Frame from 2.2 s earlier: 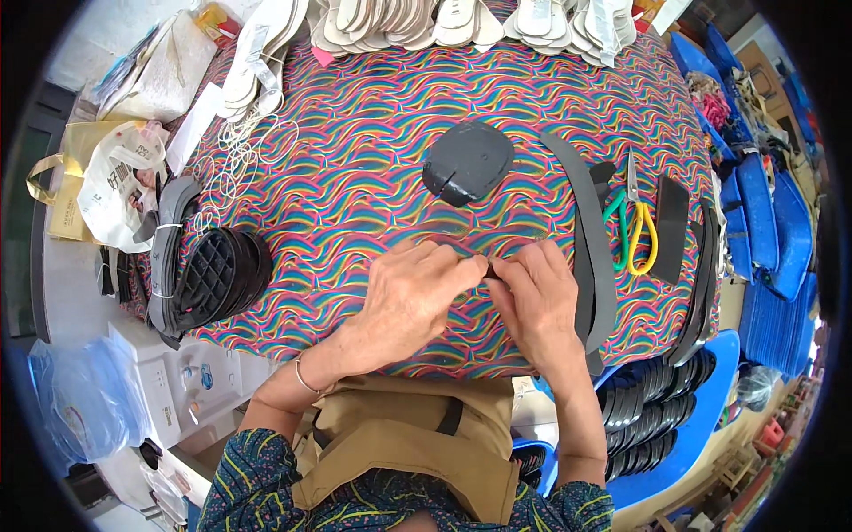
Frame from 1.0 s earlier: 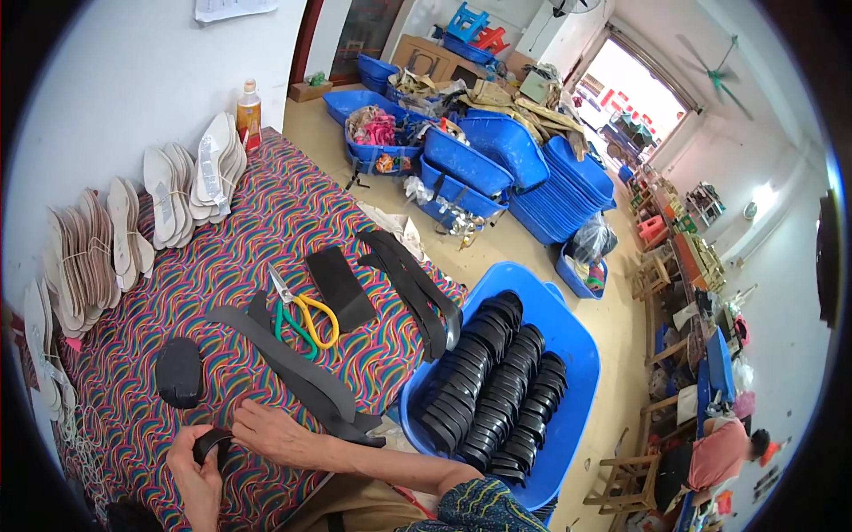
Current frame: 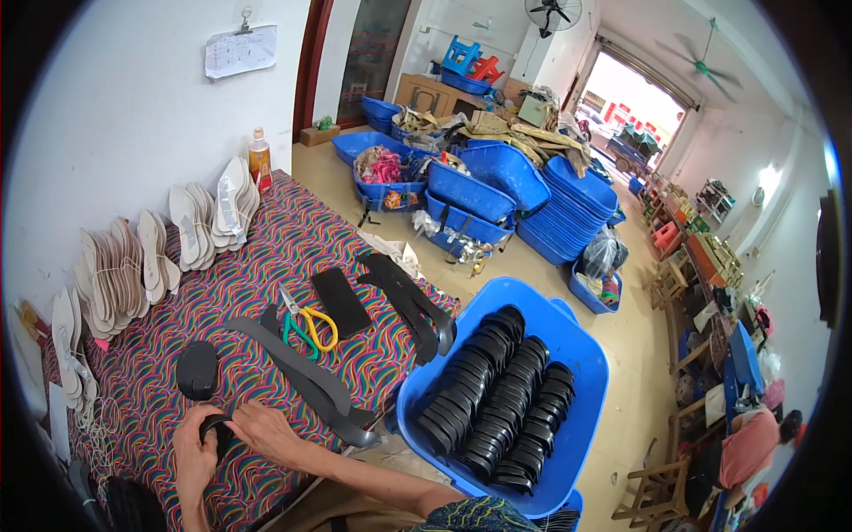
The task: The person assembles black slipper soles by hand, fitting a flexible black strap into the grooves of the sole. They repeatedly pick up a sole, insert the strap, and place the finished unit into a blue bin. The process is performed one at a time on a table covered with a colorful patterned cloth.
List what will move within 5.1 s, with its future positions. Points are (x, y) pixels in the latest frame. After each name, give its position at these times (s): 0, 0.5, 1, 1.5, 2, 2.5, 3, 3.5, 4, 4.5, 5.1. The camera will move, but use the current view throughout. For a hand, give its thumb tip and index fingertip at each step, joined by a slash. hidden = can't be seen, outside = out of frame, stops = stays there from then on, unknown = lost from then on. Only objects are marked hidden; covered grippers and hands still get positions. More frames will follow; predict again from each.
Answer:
black heel block with strip wrapped around it: (217, 431) (229, 442) (259, 431) (250, 407) (252, 407) (248, 415) (243, 419) (239, 425) (250, 440) (251, 453) (245, 456)
left hand: (216, 432)/(217, 417) (218, 451)/(220, 432) (258, 467)/(274, 465) (213, 423)/(231, 409) (210, 419)/(236, 424) (204, 408)/(229, 404) (220, 431)/(212, 388) (221, 439)/(203, 406) (216, 430)/(225, 432) (222, 433)/(236, 436) (234, 434)/(240, 439)
right hand: (234, 424)/(244, 421) (255, 442)/(264, 442) (278, 401)/(258, 405) (279, 391)/(268, 390) (286, 390)/(272, 380) (282, 392)/(269, 387) (273, 391)/(259, 394) (261, 396)/(255, 405) (263, 409)/(262, 420) (254, 423)/(258, 430) (248, 430)/(252, 435)

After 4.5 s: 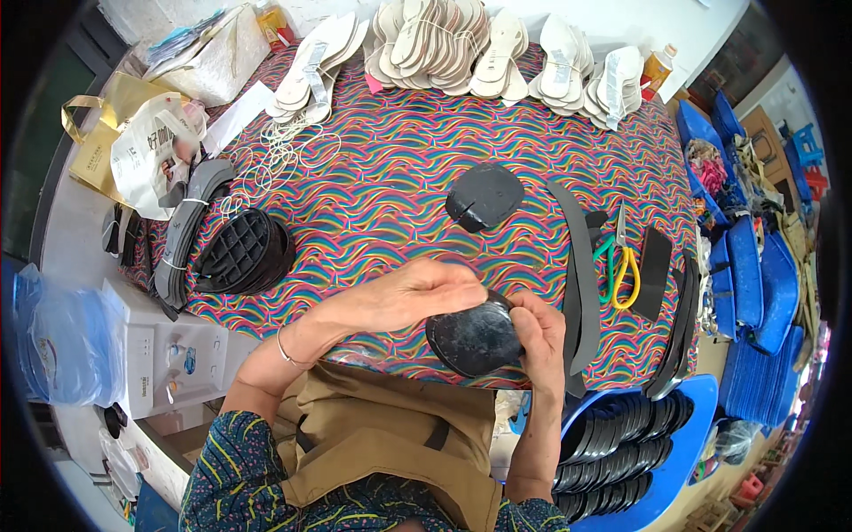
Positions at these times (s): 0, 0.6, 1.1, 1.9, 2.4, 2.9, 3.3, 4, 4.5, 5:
black heel block with strip wrapped around it: (475, 334) (466, 331) (460, 309) (440, 285) (444, 280) (430, 269) (442, 268) (259, 209) (252, 236) (246, 243)
left hand: (478, 298)/(478, 305) (489, 310)/(478, 311) (437, 296)/(476, 256) (415, 224)/(469, 229) (400, 210)/(466, 218) (392, 199)/(458, 204) (385, 197)/(458, 203) (303, 262)/(258, 157) (263, 274)/(252, 203) (258, 282)/(244, 202)
right hand: (510, 311)/(500, 315) (500, 313)/(491, 315) (506, 289)/(484, 283) (480, 293)/(466, 273) (481, 304)/(478, 271) (467, 329)/(481, 279) (484, 318)/(478, 326) (386, 350)/(387, 369) (333, 307)/(337, 308) (295, 264)/(304, 238)

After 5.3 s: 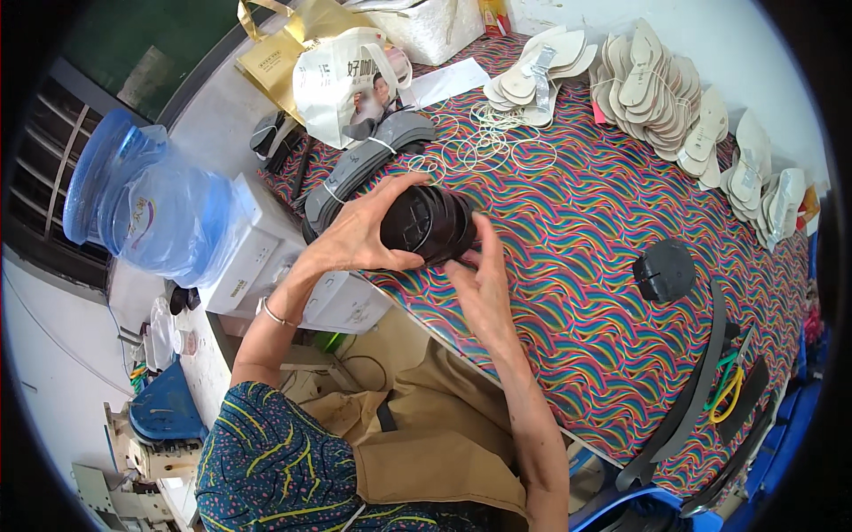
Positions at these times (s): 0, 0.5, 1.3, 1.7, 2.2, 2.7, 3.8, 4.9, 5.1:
black heel block with strip wrapped around it: (410, 222) (541, 334) hidden hidden hidden hidden hidden hidden hidden
stack of black heel blocks: (439, 226) (581, 333) (598, 330) (595, 325) (605, 338) (614, 352) (613, 385) outside (662, 530)
left hand: (415, 265)/(426, 179) (557, 341)/(577, 276) (604, 360)/(611, 296) (604, 351)/(605, 292) (605, 353)/(643, 300) (624, 317)/(638, 294) (617, 308)/(624, 289) (638, 415)/(664, 383) (634, 403)/(656, 381)
right hand: (451, 262)/(481, 217) (608, 334)/(638, 296) (630, 322)/(641, 298) (629, 323)/(636, 299) (656, 317)/(659, 300) (652, 326)/(655, 314) (537, 353)/(644, 327) unknown

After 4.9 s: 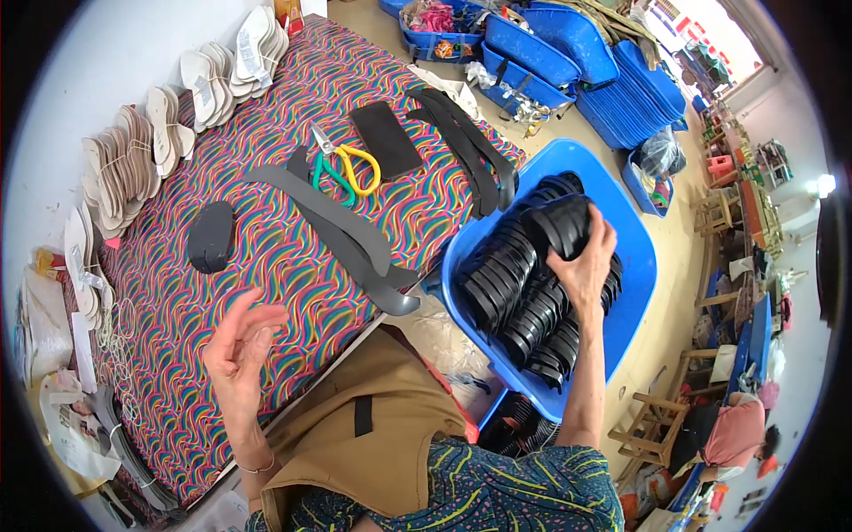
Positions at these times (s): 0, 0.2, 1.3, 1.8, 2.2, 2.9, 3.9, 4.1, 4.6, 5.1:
stack of black heel blocks: (559, 226) (518, 232) (515, 233) (520, 234) (528, 225) hidden hidden hidden hidden hidden
gray curved strip: (329, 210) (329, 210) (329, 210) (329, 210) (329, 210) (329, 210) (305, 216) (361, 174) (302, 129) (302, 129)
dark gray curved strip: hidden hidden hidden hidden hidden (280, 260) (280, 260) (280, 260) (280, 252) (265, 270)
left hand: (267, 329)/(255, 290) (264, 326)/(260, 293) (270, 309)/(274, 288) (237, 351)/(238, 329) (224, 356)/(223, 336) (246, 319)/(246, 302) (294, 284)/(266, 246) (308, 296)/(288, 269) (293, 311)/(285, 288) (288, 271)/(273, 243)
right hand: (554, 250)/(593, 205) (511, 254)/(534, 204) (517, 204)/(515, 200) (518, 217)/(511, 207) (522, 195)/(523, 182) (420, 198)/(423, 186) (330, 201)/(331, 189) (383, 175)/(386, 163) (297, 248)/(300, 233) (303, 267)/(300, 263)

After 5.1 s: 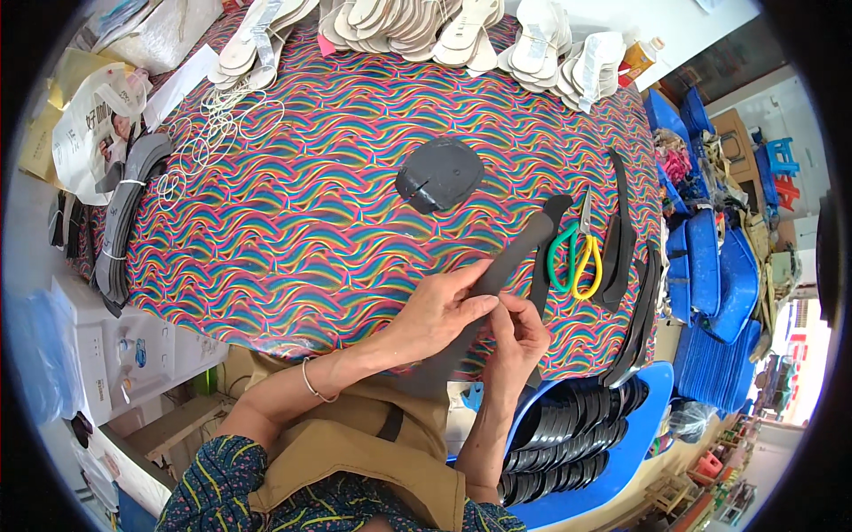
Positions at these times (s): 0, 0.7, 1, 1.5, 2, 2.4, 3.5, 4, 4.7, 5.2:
black heel block with grid underside: (439, 174) (439, 174) (439, 174) (439, 174) (439, 174) (439, 174) (453, 190) (360, 328) (355, 345) (384, 320)
dark gray curved strip: (487, 286) (504, 298) (498, 268) (580, 231) (563, 254) stops
dark gray curved strip: (487, 286) (512, 300) (554, 303) (637, 412) (575, 373) (465, 327) (459, 331) (478, 327) (423, 321) (439, 313)
left hand: (492, 300)/(496, 255) (511, 321)/(518, 275) (505, 285)/(522, 268) (574, 243)/(581, 210) (515, 311)/(532, 303) (462, 313)/(472, 316) (479, 178)/(468, 152) (375, 372)/(368, 354) (359, 335)/(345, 308) (395, 295)/(407, 277)
right hand: (497, 303)/(497, 296) (513, 309)/(511, 302) (558, 317)/(557, 323) (654, 418)/(646, 415) (614, 387)/(594, 380) (639, 440)/(656, 428) (462, 307)/(450, 301) (488, 312)/(474, 301) (435, 314)/(427, 323) (451, 306)/(445, 317)

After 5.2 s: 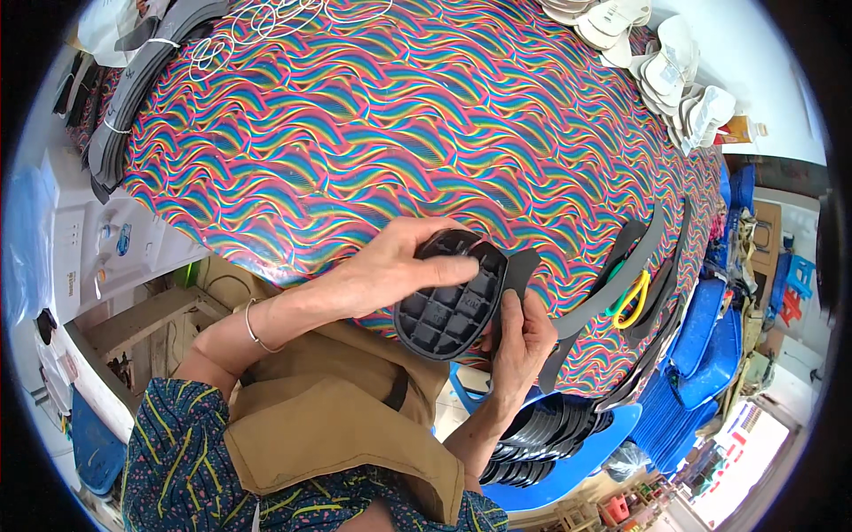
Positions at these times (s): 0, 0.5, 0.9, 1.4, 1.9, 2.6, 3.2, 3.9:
black heel block with grid underside: (450, 295) (465, 294) (468, 295) (468, 287) (483, 264) (499, 276) (515, 294) (410, 305)
dark gray curved strip: (506, 303) (506, 303) (509, 300) (507, 300) (505, 322) (512, 334) (563, 324) (442, 322)
left hand: (470, 270)/(482, 249) (479, 285)/(498, 239) (481, 282)/(503, 243) (487, 267)/(503, 245) (503, 240)/(515, 215) (516, 246)/(528, 217) (484, 330)/(510, 247) (413, 326)/(442, 268)
right hand: (510, 294)/(498, 301) (507, 295)/(500, 281) (510, 296)/(516, 269) (509, 303)/(509, 278) (495, 336)/(490, 329) (502, 351)/(499, 326) (537, 329)/(545, 315) (466, 332)/(478, 321)

